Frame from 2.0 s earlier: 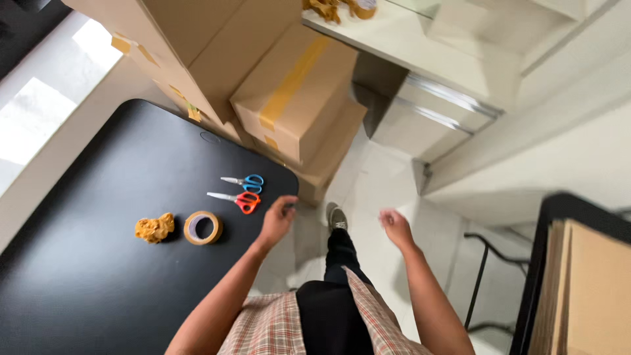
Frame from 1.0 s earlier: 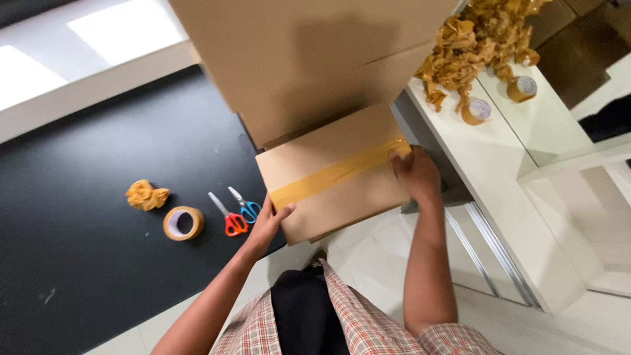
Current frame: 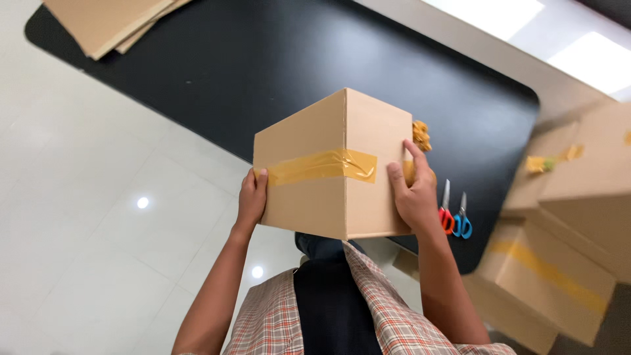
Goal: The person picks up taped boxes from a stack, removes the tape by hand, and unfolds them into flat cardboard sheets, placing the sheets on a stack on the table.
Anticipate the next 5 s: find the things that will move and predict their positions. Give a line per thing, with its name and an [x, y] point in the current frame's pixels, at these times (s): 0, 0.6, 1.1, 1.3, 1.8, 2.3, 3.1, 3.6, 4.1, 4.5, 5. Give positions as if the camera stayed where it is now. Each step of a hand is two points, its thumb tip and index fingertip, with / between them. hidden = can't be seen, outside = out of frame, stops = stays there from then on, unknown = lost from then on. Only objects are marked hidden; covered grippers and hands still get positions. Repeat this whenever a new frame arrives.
small cardboard box: [333, 166] [334, 133] [285, 61] [284, 42] [301, 66] [305, 51] stops
strip of yellow-brown packing tape: [320, 166] [302, 132] [260, 51] [261, 36] [283, 61] [291, 55] [288, 54] [283, 43] [286, 51] [283, 46] [293, 62]
strip of yellow-brown packing tape: [407, 173] [396, 144] [319, 77] [313, 53] hidden hidden hidden hidden hidden hidden hidden
left hand: [265, 167]/[259, 165] [241, 128]/[231, 118] [246, 47]/[262, 48] [257, 37]/[262, 17] [284, 67]/[286, 65] [293, 56]/[289, 56] [289, 55]/[285, 51] [284, 52]/[280, 47] [287, 53]/[284, 52] [281, 53]/[278, 50] [279, 70]/[287, 58]
right hand: [387, 166]/[407, 138] [388, 146]/[411, 107] [301, 76]/[333, 57] [300, 65]/[332, 49] [308, 84]/[320, 63] [300, 66]/[311, 55] stops

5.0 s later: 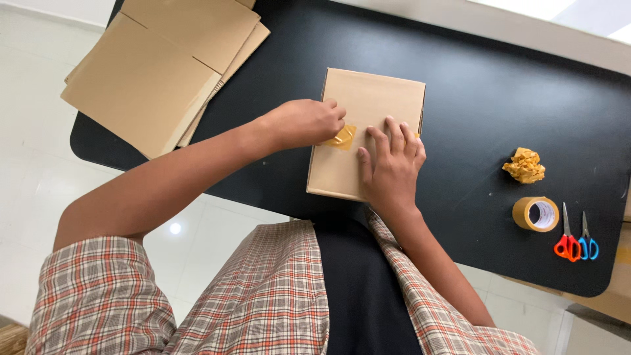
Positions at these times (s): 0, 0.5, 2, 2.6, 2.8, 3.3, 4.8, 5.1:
small cardboard box: [367, 133] [365, 136] [364, 134] [358, 139] [359, 140] [360, 140] [365, 141] [384, 152]
strip of yellow-brown packing tape: [341, 136] [338, 139] [334, 137] [328, 143] [329, 144] [330, 143] [348, 127] [369, 145]
left hand: [314, 139]/[325, 125] [316, 137]/[322, 126] [316, 153]/[312, 139] [308, 154]/[306, 161] [307, 150]/[304, 158] [308, 148]/[304, 147] [335, 121]/[338, 132] [352, 141]/[353, 144]
right hand: [362, 150]/[370, 131] [360, 151]/[368, 132] [359, 147]/[367, 129] [353, 153]/[360, 135] [354, 153]/[361, 136] [356, 152]/[363, 135] [418, 152]/[417, 132] [444, 156]/[456, 137]

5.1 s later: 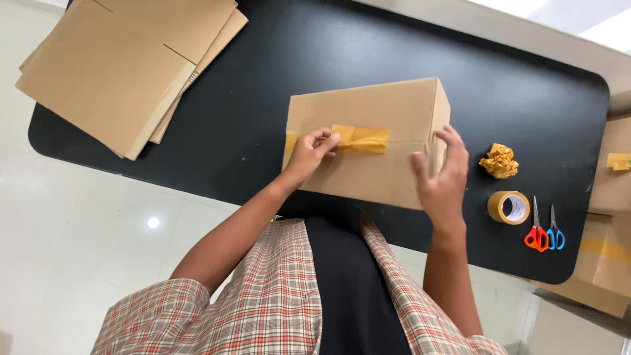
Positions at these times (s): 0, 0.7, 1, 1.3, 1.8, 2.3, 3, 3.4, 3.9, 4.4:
small cardboard box: [367, 141] [350, 143] [364, 155] [364, 155] [375, 165] [318, 146] [318, 146] [318, 146] [323, 148] [315, 150]
strip of yellow-brown packing tape: [355, 140] [327, 144] [334, 162] [312, 140] [286, 156] [344, 172] [374, 167] [407, 181] [460, 167] [427, 156]
left hand: [338, 135]/[339, 139] [325, 142]/[328, 125] [342, 178]/[333, 130] [303, 155]/[305, 131] [268, 164]/[283, 157] [326, 191]/[340, 156] [353, 179]/[365, 189] [385, 198]/[391, 214] [296, 145]/[284, 120] [287, 143]/[274, 119]
right hand: [425, 150]/[437, 133] [347, 165]/[359, 140] [339, 162]/[340, 149] [350, 164]/[357, 138] [342, 177]/[348, 160] [336, 172]/[340, 154] [367, 158]/[378, 157] [394, 174]/[420, 170] [483, 164]/[479, 166] [420, 157]/[433, 157]

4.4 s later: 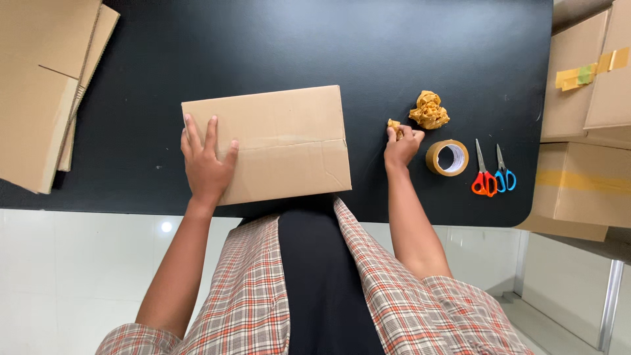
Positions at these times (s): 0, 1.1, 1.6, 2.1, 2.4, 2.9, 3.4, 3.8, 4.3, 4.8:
small cardboard box: [268, 145] [260, 144] [270, 131] [345, 129] [312, 135] [315, 131] [315, 133] [297, 133] [284, 129] [307, 136]
strip of yellow-brown packing tape: hidden [341, 149] [352, 130] [369, 132] [358, 134] [332, 147] [337, 148] [367, 144] [365, 142] [347, 155]
left hand: [235, 143]/[216, 119] [199, 134]/[179, 114] [192, 136]/[192, 127] [264, 133]/[256, 122] [297, 158]/[269, 113] [309, 166]/[298, 126] [307, 165]/[298, 125] [289, 165]/[276, 127] [215, 133]/[196, 121] [250, 151]/[242, 114]
right hand: [388, 128]/[401, 126] [377, 128]/[382, 122] [344, 132]/[345, 137] [355, 133]/[355, 136] [371, 131]/[364, 115] [324, 170]/[340, 121] [315, 170]/[329, 168] [357, 153]/[386, 123] [370, 138]/[373, 140] [365, 134]/[352, 128]

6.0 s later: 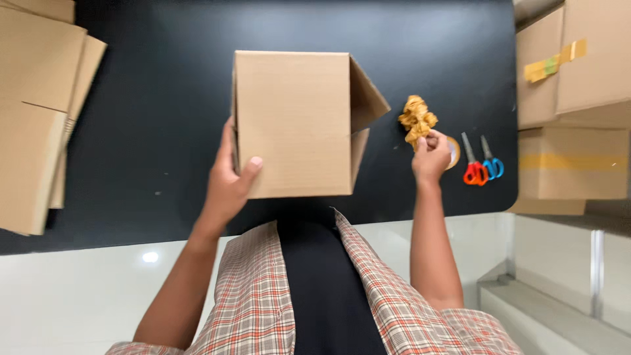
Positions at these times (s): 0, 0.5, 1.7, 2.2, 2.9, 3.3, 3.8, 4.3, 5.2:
small cardboard box: [299, 124] [290, 114] [257, 122] [250, 122] [266, 151] [290, 183] [246, 131] [269, 124] [252, 128]
left hand: [261, 158]/[230, 117] [283, 177]/[272, 146] [207, 205]/[176, 164] [180, 163]/[190, 179] [231, 202]/[240, 185] [228, 187]/[249, 167] [230, 176]/[230, 170] [183, 173]/[160, 178] [207, 158]/[170, 140]
right hand: [417, 137]/[424, 130] [426, 136]/[423, 135] [297, 180]/[292, 162] [324, 157]/[318, 143] [347, 155]/[339, 150] [345, 186]/[334, 167] [357, 163]/[366, 159] [329, 212]/[332, 201] [368, 138]/[368, 142]

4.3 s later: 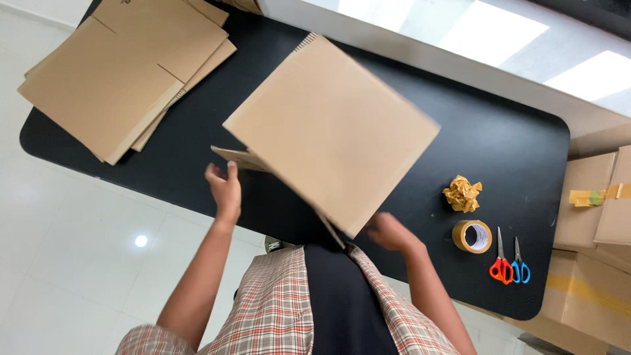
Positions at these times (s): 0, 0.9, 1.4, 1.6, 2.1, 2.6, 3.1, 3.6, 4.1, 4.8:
small cardboard box: [325, 140] [307, 140] [320, 136] [326, 147] [318, 156] [312, 166] [306, 196] [348, 225] [406, 158] [228, 114]
left hand: [235, 164]/[214, 162] [261, 156]/[235, 132] [250, 101]/[235, 72] [273, 93]/[275, 79] [275, 207]/[241, 188] [271, 212]/[262, 224] [248, 248]/[233, 238] [247, 272]/[238, 253] [291, 220]/[277, 193] [232, 195]/[214, 201]
right hand: [356, 237]/[361, 228] [410, 179]/[409, 183] [393, 175]/[403, 168] [396, 173]/[404, 163] [397, 193]/[411, 192] [360, 195]/[365, 203] [364, 211]/[362, 206] [399, 269]/[411, 264] [454, 231]/[464, 229] [360, 199]/[358, 198]

